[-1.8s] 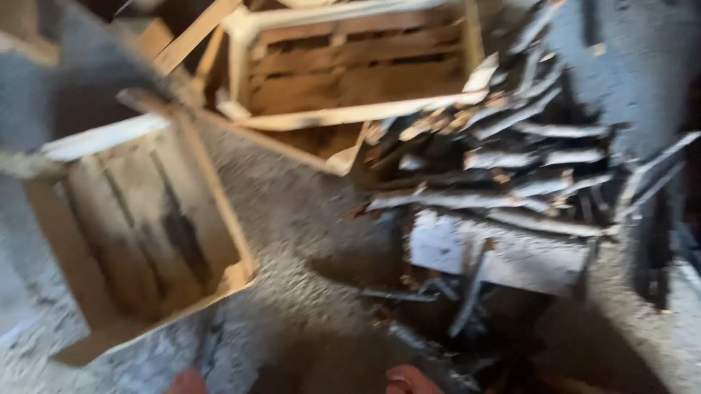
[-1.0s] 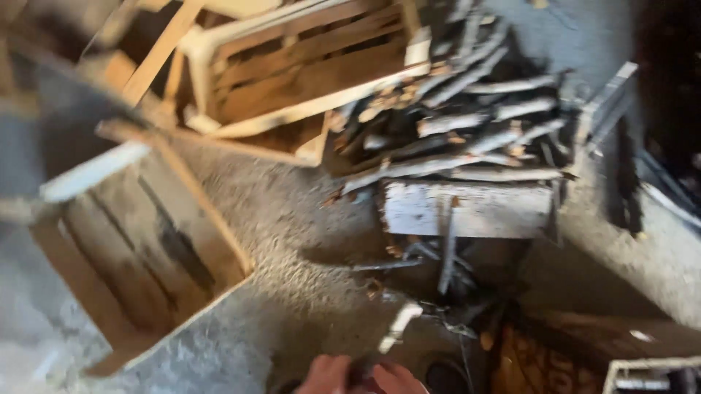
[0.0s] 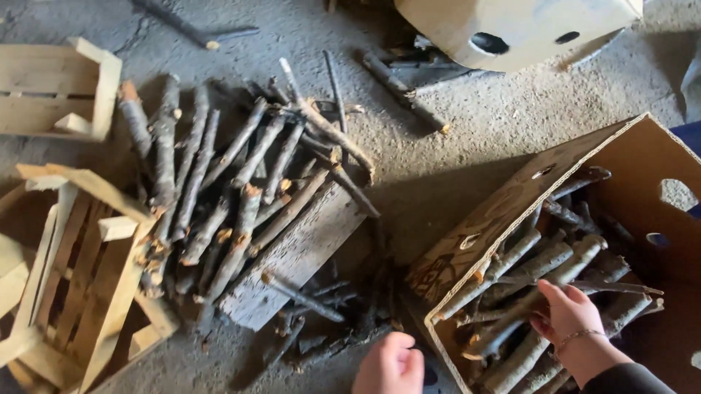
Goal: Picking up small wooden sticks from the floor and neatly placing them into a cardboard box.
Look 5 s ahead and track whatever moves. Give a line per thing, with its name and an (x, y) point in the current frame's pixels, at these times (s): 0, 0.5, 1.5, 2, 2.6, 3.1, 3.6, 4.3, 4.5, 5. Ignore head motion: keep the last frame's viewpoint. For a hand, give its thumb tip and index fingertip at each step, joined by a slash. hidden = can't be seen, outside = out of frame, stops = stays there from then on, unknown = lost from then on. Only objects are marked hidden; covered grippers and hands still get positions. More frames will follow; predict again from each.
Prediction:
grey-green bark stick: (535, 298) (514, 267) (514, 267) (514, 267) (514, 267) hidden hidden hidden hidden hidden
flat worm-eaten plank: (294, 257) (294, 257) (307, 268) (372, 246) (585, 297) (541, 282) (536, 286) stops
straight slim grey stick: (303, 298) (303, 298) (303, 298) (303, 298) (303, 298) (303, 298) (303, 298) (374, 279) (368, 286) (410, 264)
left hand: (412, 357)/(412, 343) (299, 317)/(302, 338) (259, 337)/(259, 328) unknown
right hand: (541, 284)/(546, 288) (448, 298)/(440, 282) (338, 255)/(340, 257) (410, 255)/(412, 250) (632, 302)/(615, 306) (572, 291)/(569, 301) (369, 340)/(365, 321) (363, 309)/(369, 297) (362, 314)/(359, 312) (381, 324)/(375, 321)

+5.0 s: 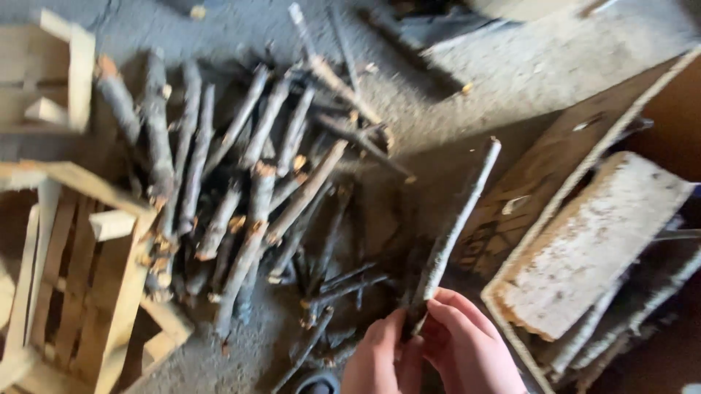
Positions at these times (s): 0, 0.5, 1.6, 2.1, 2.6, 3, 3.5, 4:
straight slim grey stick: (453, 235) (639, 235) hidden hidden hidden hidden hidden hidden
thick forked branch: (392, 317) (392, 317) (392, 317) (392, 317) (380, 318) (387, 298) (639, 239) (597, 232)
left hand: (420, 340)/(415, 310) (577, 331)/(556, 323) (363, 362)/(364, 352) (375, 351)/(364, 311) (369, 377)/(360, 365) (360, 369)/(368, 368) (556, 335)/(547, 301) (520, 324)/(528, 304)
right hand: (431, 303)/(423, 300) (585, 292)/(583, 289) (409, 340)/(401, 331) (411, 314)/(413, 317) (392, 327)/(393, 329) (398, 347)/(411, 337) (620, 275)/(615, 289) (599, 242)/(607, 253)

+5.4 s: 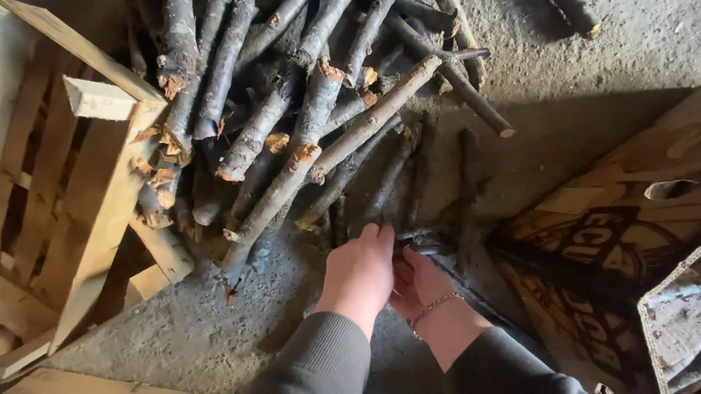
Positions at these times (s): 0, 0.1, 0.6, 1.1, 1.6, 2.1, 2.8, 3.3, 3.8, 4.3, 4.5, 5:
bunch of thin twigs: (400, 241) (401, 244) (413, 260) (667, 225) outside outside hidden hidden hidden hidden hidden hidden
short thin grey stick: (318, 313) (318, 313) (318, 313) (318, 313) (318, 313) (318, 313) (318, 313) (326, 305) (344, 294) (511, 270) (674, 277) outside
short thin dark stick: (471, 295) (471, 295) (471, 295) (471, 295) (471, 295) (471, 295) (471, 295) (439, 278) (425, 281) (562, 271) outside outside
left hand: (377, 260)/(385, 240) (377, 263)/(383, 247) (398, 303)/(388, 308) (615, 310)/(588, 302) outside outside (386, 320)/(389, 302) (322, 317)/(307, 321) (347, 315)/(338, 308) (497, 325)/(483, 312) (694, 349)/(643, 319) outside
right hand: (405, 250)/(396, 256) (406, 252)/(391, 258) (406, 293)/(394, 302) (609, 307)/(589, 299) outside outside (453, 309)/(458, 282) (449, 292)/(456, 297) (426, 290)/(438, 293) (500, 320)/(507, 327) (658, 321)/(669, 340) outside

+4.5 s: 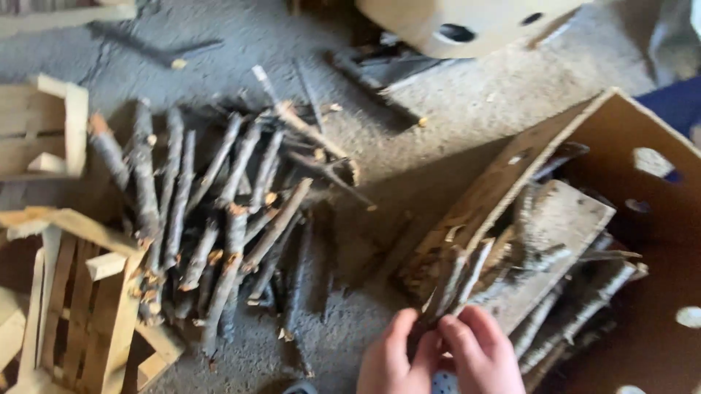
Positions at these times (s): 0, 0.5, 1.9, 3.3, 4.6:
short thin grey stick: (440, 293) (545, 261) hidden hidden hidden
short thin dark stick: (468, 282) (584, 259) hidden hidden hidden
stubby grey bark stick: (200, 255) (200, 255) (200, 255) (517, 240) hidden
left hand: (434, 336)/(425, 323) (509, 295)/(519, 266) (229, 288)/(230, 274) (511, 259)/(489, 235) (268, 264)/(277, 245)
right hand: (446, 320)/(452, 331) (536, 284)/(531, 273) (253, 290)/(259, 287) (481, 306)/(474, 293) (287, 276)/(280, 266)

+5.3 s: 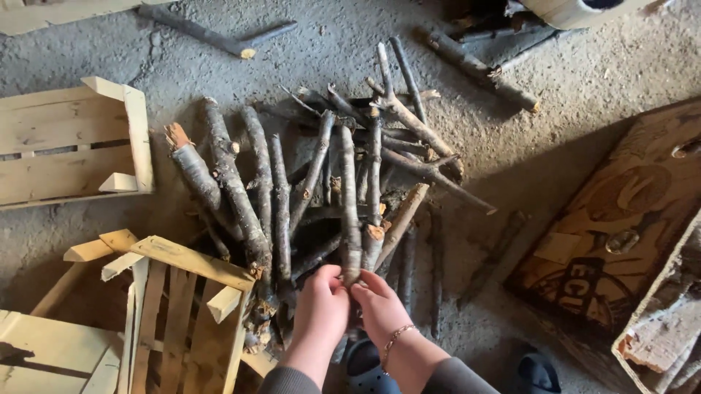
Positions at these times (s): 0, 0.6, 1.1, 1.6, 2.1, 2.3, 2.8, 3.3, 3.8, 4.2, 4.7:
long knobby grey stick: (350, 213) (468, 225) outside outside (686, 257) stops
thick stick with orange broken end: (370, 257) (370, 257) (370, 257) (370, 257) (370, 257) (370, 257) (375, 264) (410, 276) (602, 278) outside outside
dark stick with yellow cut end: (342, 310) (342, 310) (342, 310) (342, 310) (342, 310) (342, 310) (348, 291) (375, 297) (576, 280) outside outside
left hand: (337, 289)/(347, 275) (461, 338)/(460, 302) (683, 349)/(684, 307) (691, 356)/(680, 319) (471, 330)/(478, 306) (398, 313)/(401, 296) (354, 308)/(339, 294) (378, 306)/(370, 304) (589, 291)/(539, 278) outside outside
right hand: (354, 286)/(351, 270) (477, 327)/(463, 297) outside/(675, 303) (681, 321)/(668, 301) (532, 335)/(523, 307) (456, 311)/(444, 293) (367, 289)/(376, 275) (384, 314)/(389, 291) (599, 294)/(593, 280) outside outside

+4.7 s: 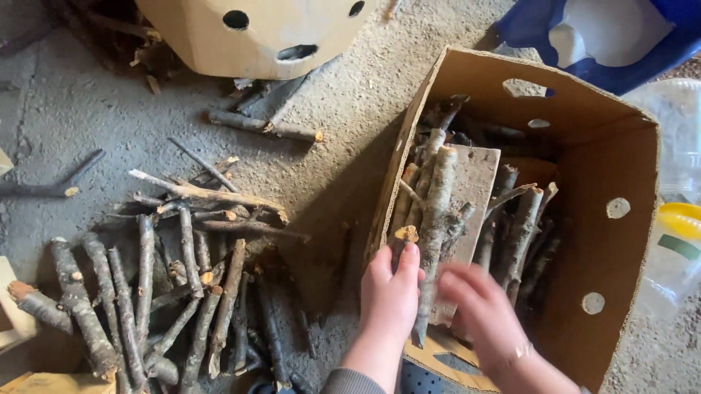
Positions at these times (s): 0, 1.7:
left hand: (411, 245)/(416, 266) (214, 343)/(217, 338)
right hand: (442, 278)/(438, 267) (204, 375)/(211, 379)

